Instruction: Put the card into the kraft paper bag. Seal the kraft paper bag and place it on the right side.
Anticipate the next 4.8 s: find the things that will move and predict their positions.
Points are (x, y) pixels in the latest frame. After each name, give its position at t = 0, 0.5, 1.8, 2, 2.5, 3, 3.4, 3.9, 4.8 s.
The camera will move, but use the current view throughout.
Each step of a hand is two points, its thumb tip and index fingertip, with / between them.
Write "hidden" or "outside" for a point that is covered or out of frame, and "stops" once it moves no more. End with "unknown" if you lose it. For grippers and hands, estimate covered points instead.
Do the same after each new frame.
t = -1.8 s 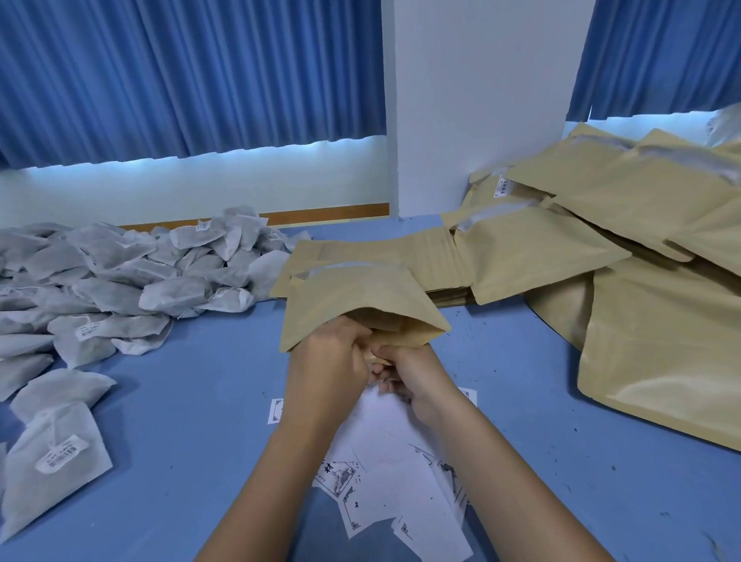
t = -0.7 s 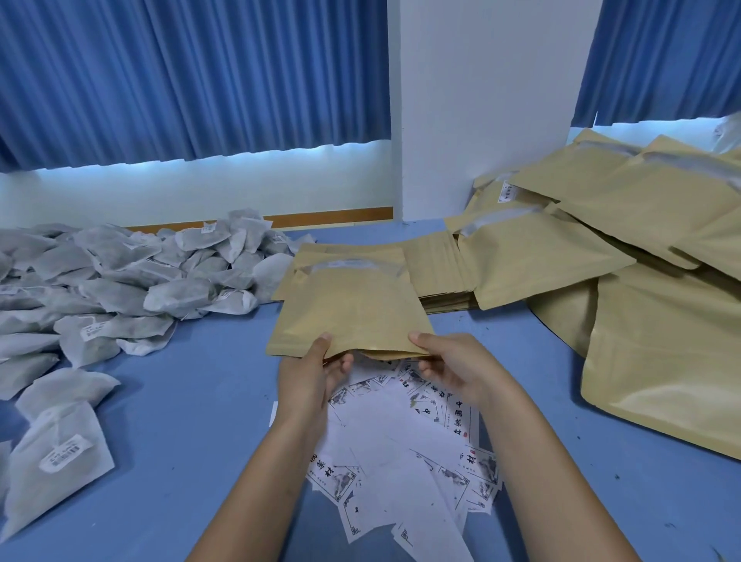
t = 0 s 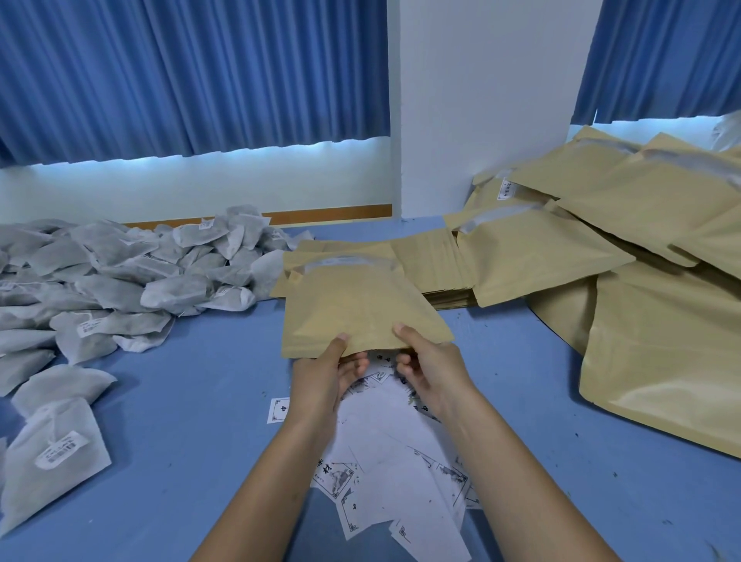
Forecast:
kraft paper bag: (359, 304) (366, 304) (390, 299) (385, 304) (376, 281) (528, 225) (682, 183) (682, 156) (682, 156)
left hand: (346, 335)/(351, 333) (355, 337)/(364, 340) (339, 335)/(360, 346) (336, 333)/(355, 340) (357, 269)/(370, 289) (591, 227)/(639, 219) outside/(691, 175) (603, 261)/(602, 250) (269, 264)/(266, 261)
right hand: (392, 331)/(399, 335) (386, 337)/(391, 336) (380, 342)/(381, 340) (395, 338)/(398, 335) (466, 316)/(461, 321) (669, 267)/(673, 266) outside (584, 262)/(565, 246) (316, 259)/(308, 244)

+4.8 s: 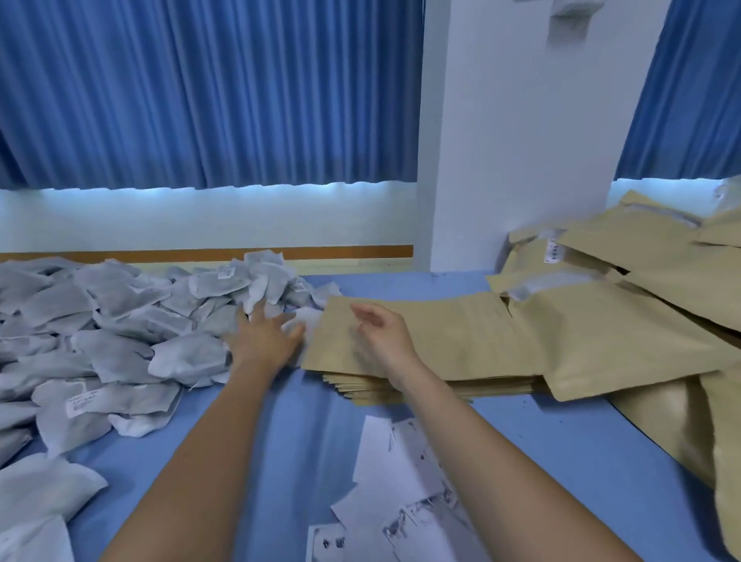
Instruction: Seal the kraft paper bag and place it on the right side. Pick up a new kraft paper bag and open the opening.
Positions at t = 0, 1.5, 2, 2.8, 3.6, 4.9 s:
kraft paper bag: (426, 336) (426, 336) (426, 336) (427, 342) (455, 366) (462, 393)
cluster of white sachets: (264, 284) (252, 316) (265, 377) stops
left hand: (299, 327)/(293, 321) (254, 333)/(250, 325) (270, 402)/(259, 386) (345, 421)/(339, 380) (471, 456)/(494, 425) (412, 418)/(411, 438)
right hand: (358, 327)/(349, 309) (247, 359)/(247, 338) (274, 432)/(285, 401) (537, 361)/(541, 360) (502, 441)/(479, 407) (470, 482)/(465, 489)

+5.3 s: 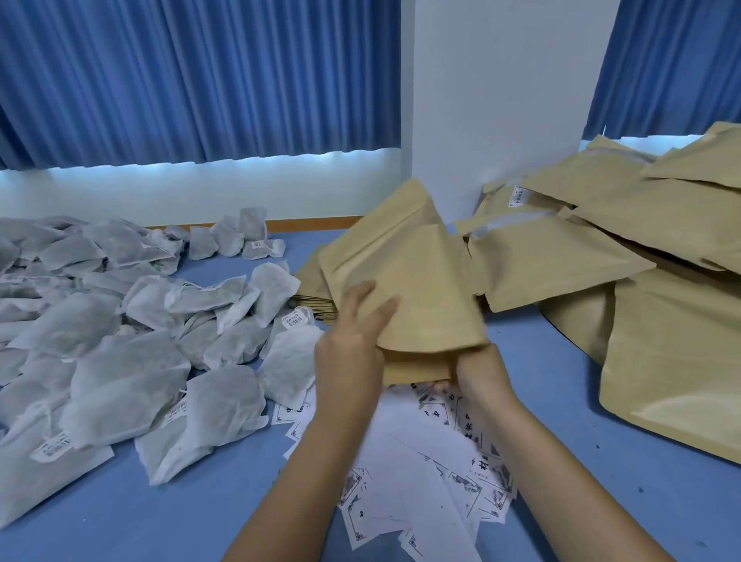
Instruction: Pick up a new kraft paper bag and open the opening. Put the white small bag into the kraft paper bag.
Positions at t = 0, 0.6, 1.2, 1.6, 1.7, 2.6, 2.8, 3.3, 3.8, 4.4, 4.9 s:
kraft paper bag: (405, 284) (439, 293) (449, 294) (454, 290) (453, 287) (444, 271) (433, 273) (442, 285) (392, 298) (428, 287) (433, 287)
bunch of white sachets: (252, 394) (209, 424) (288, 350) (297, 303) (322, 332) (385, 327) (381, 317) (397, 353) (408, 327) (417, 304) (426, 306)
bunch of white sachets: (261, 334) (261, 334) (261, 334) (261, 334) (261, 334) (261, 334) (261, 334) (261, 334) (261, 334) (254, 342) (294, 344)
left hand: (355, 349)/(392, 296) (293, 392)/(279, 359) (332, 355)/(307, 320) (306, 333)/(306, 287) (319, 347)/(326, 308) (383, 322)/(404, 333) (392, 320)/(382, 285) (389, 351)/(415, 331) (414, 322)/(410, 308) (309, 332)/(291, 314) (309, 344)/(302, 325)
right hand: (458, 358)/(433, 338) (462, 336)/(459, 327) (461, 333)/(451, 327) (465, 325)/(456, 322) (465, 324)/(457, 320) (437, 321)/(439, 298) (415, 318)/(409, 304) (422, 342)/(411, 331) (408, 365)/(391, 341) (431, 334)/(423, 320) (435, 335)/(427, 321)

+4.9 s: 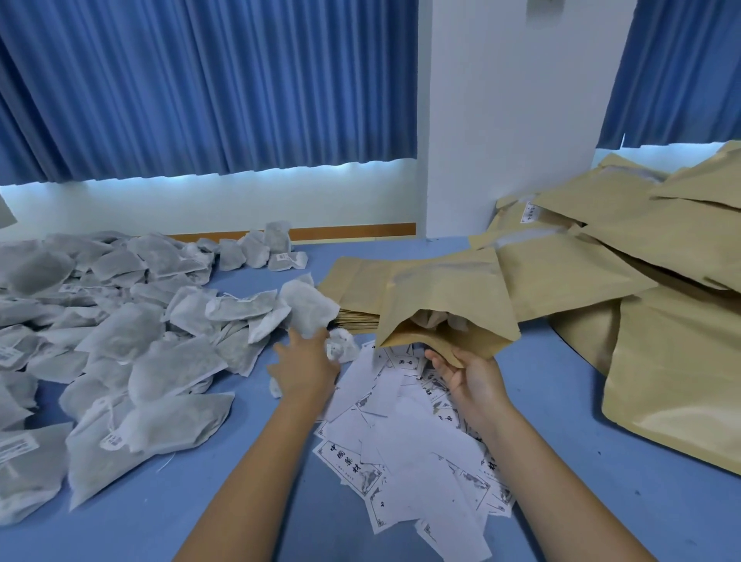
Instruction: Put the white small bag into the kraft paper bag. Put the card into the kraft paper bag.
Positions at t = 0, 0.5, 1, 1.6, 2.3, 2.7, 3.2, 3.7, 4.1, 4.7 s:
kraft paper bag: (447, 301) (450, 287) (405, 300) (441, 301) (450, 301) (456, 289) (441, 296) (437, 301) (439, 303) (432, 313)
bunch of white sachets: (440, 321) hidden hidden (429, 310) (439, 311) hidden hidden hidden hidden hidden
bunch of white sachets: (322, 353) (467, 333) hidden hidden hidden hidden hidden hidden hidden hidden
white printed card: hidden hidden hidden (381, 372) (429, 386) (503, 356) hidden hidden hidden hidden
left hand: (333, 353)/(325, 335) (456, 339)/(468, 308) (417, 325)/(410, 313) (397, 389)/(375, 383) (416, 376)/(423, 374) (474, 336)/(491, 333) (432, 308)/(434, 303) (430, 350)/(433, 356) (427, 320)/(439, 329) (452, 376)/(460, 389)
right hand: (448, 347)/(441, 334) (449, 337)/(442, 327) (430, 368)/(418, 334) (454, 348)/(450, 331) (463, 346)/(457, 332) (464, 350)/(473, 345) (458, 357)/(451, 337) (454, 368)/(449, 348) (450, 364)/(441, 349) (454, 331)/(431, 336)

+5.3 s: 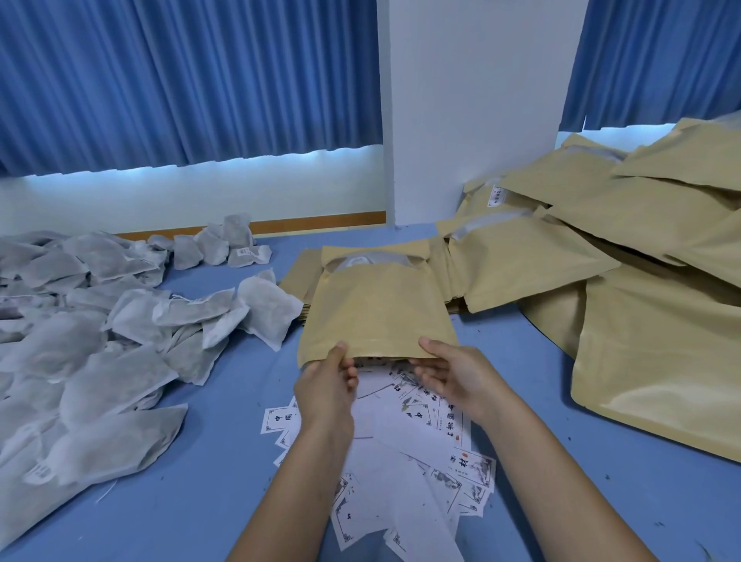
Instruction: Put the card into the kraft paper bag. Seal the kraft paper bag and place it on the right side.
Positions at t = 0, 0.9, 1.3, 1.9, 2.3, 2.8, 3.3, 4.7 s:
kraft paper bag: (376, 305) (385, 306) (394, 308) (397, 310) (400, 310) (401, 310) (405, 310) (531, 258)
left hand: (347, 343)/(345, 355) (333, 339)/(325, 360) (369, 348)/(366, 359) (375, 359)/(373, 363) (381, 361)/(384, 363) (384, 363)/(389, 367) (373, 358)/(386, 373) (483, 304)/(483, 300)
right hand: (415, 342)/(413, 350) (426, 338)/(428, 346) (426, 342)/(431, 344) (411, 349)/(417, 348) (403, 352)/(407, 356) (389, 359)/(390, 366) (406, 351)/(411, 349) (619, 326)/(614, 320)

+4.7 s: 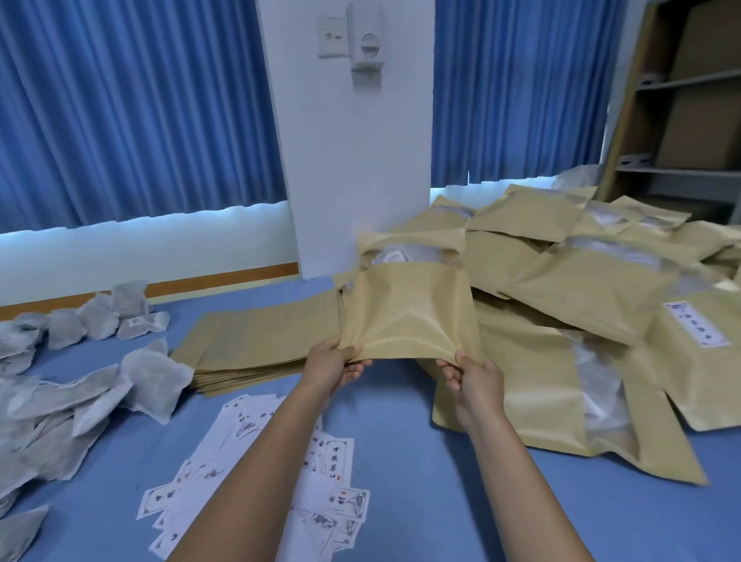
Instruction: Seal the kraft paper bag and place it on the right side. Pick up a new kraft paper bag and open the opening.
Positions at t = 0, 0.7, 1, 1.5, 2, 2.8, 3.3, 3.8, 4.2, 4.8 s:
kraft paper bag: (411, 301) (337, 261) stops
kraft paper bag: (264, 334) (264, 334) (252, 333) (263, 355) (252, 355) (253, 361) (251, 363) (248, 363) (242, 364) (248, 356)
left hand: (356, 349)/(359, 346) (336, 368)/(320, 347) (288, 350)/(303, 327) (266, 405)/(267, 402) (238, 410)/(238, 419) (257, 404)/(259, 413) (255, 407)/(259, 419) (261, 412)/(265, 409) (252, 411)/(257, 420) (218, 406)/(245, 381)
right hand: (458, 354)/(452, 350) (392, 348)/(384, 346) (341, 342)/(331, 348) (286, 387)/(276, 395) (272, 400)/(264, 397) (270, 404)/(260, 405) (270, 403)/(258, 407) (270, 404)/(272, 422) (264, 408)/(264, 424) (312, 405)/(290, 401)

